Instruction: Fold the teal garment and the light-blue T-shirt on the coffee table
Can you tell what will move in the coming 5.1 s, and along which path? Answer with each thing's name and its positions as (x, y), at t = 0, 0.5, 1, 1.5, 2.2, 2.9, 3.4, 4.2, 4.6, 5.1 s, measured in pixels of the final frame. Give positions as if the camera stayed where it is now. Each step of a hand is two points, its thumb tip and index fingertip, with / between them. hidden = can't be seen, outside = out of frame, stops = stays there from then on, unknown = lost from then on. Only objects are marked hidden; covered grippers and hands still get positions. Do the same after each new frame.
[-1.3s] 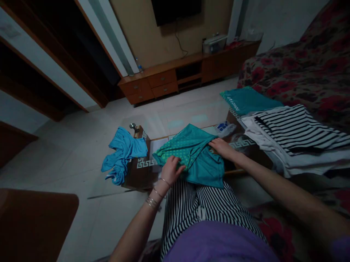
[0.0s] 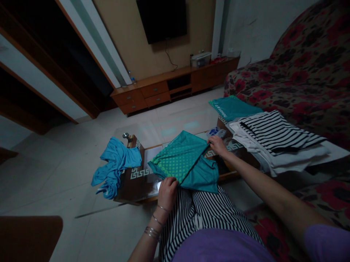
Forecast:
teal patterned garment: (185, 162) (185, 164) (188, 166) (184, 165) (183, 161) (181, 159) (172, 157) (175, 156) (177, 163) (183, 168)
left hand: (175, 186)/(179, 184) (167, 184)/(175, 177) (153, 161)/(152, 163) (147, 161)/(147, 160) (166, 164)/(157, 156) (186, 189)/(188, 175) (177, 180)/(178, 179) (180, 187)/(183, 174) (171, 195)/(180, 183) (163, 200)/(172, 190)
right hand: (212, 144)/(207, 144) (186, 132)/(181, 133) (183, 132)/(182, 132) (177, 128)/(177, 128) (184, 135)/(183, 131) (207, 158)/(204, 153) (185, 148)/(183, 143) (203, 156)/(191, 154) (208, 161)/(203, 157) (202, 183)/(195, 177)

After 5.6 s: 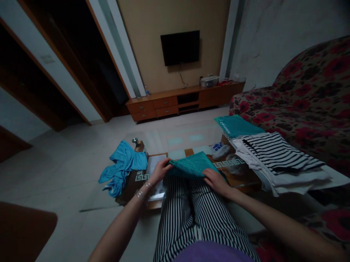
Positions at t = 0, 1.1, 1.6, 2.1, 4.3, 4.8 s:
teal patterned garment: (192, 165) (222, 120) (227, 114) (231, 128) (239, 127) (239, 127)
left hand: (173, 166)/(173, 166) (209, 98)/(207, 98) (227, 91)/(227, 91) (241, 124)/(239, 119) (140, 185)/(144, 176) (129, 187)/(135, 176)
right hand: (205, 178)/(201, 177) (231, 106)/(230, 108) (240, 102)/(238, 103) (244, 118)/(245, 120) (219, 180)/(210, 179) (228, 190)/(216, 184)

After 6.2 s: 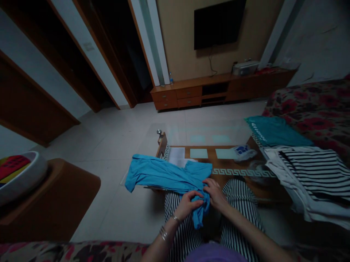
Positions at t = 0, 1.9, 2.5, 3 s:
light-blue T-shirt: (171, 177) (203, 204) (203, 205) (183, 203)
left hand: (204, 205)/(203, 199) (165, 195)/(166, 189) (162, 193)/(161, 194) (191, 214)/(195, 219)
right hand: (209, 195)/(203, 194) (236, 176)/(236, 179) (236, 183)/(236, 182) (187, 232)/(183, 233)

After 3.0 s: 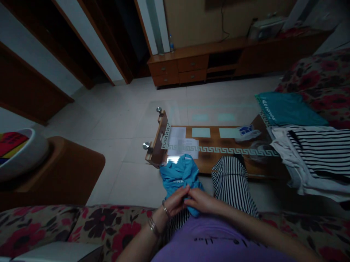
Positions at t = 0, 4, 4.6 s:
light-blue T-shirt: (182, 177) (201, 128) (201, 128)
left hand: (190, 187)/(194, 190) (156, 145)/(158, 145) (157, 160)/(159, 159)
right hand: (185, 201)/(182, 202) (242, 149)/(235, 149) (250, 169)/(242, 163)

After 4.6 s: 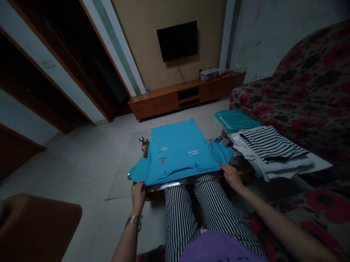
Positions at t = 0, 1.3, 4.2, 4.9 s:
light-blue T-shirt: (178, 151) (178, 150) (191, 179) (188, 175)
left hand: (144, 188)/(147, 186) (167, 177)/(170, 176) (149, 165)/(153, 162) (150, 158)/(153, 157)
right hand: (226, 172)/(219, 169) (198, 171)/(197, 169) (214, 148)/(212, 148) (207, 144)/(209, 141)

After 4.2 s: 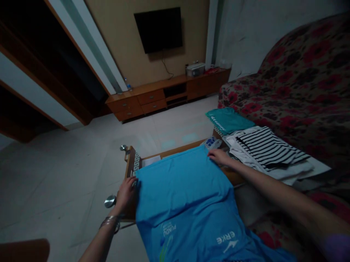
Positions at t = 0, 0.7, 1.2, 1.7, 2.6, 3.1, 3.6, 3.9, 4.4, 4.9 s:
light-blue T-shirt: (189, 204) (183, 196) (185, 198) (191, 202) (188, 203) (188, 209) (190, 226) (190, 212) (189, 218) (188, 213)
left hand: (133, 186)/(138, 181) (134, 176)/(138, 172) (136, 175)/(138, 174) (140, 171)/(140, 169) (135, 167)/(135, 168) (116, 174)/(117, 174) (88, 180)/(90, 182) (90, 186)/(88, 186) (67, 204)/(62, 205) unknown
right hand: (211, 157)/(208, 157) (202, 151)/(203, 148) (209, 143)/(210, 143) (210, 149)/(211, 149) (213, 145)/(217, 146) (229, 145)/(230, 145) (246, 136)/(244, 136) (245, 138)/(243, 136) (258, 139)/(258, 139) (212, 157)/(214, 159)

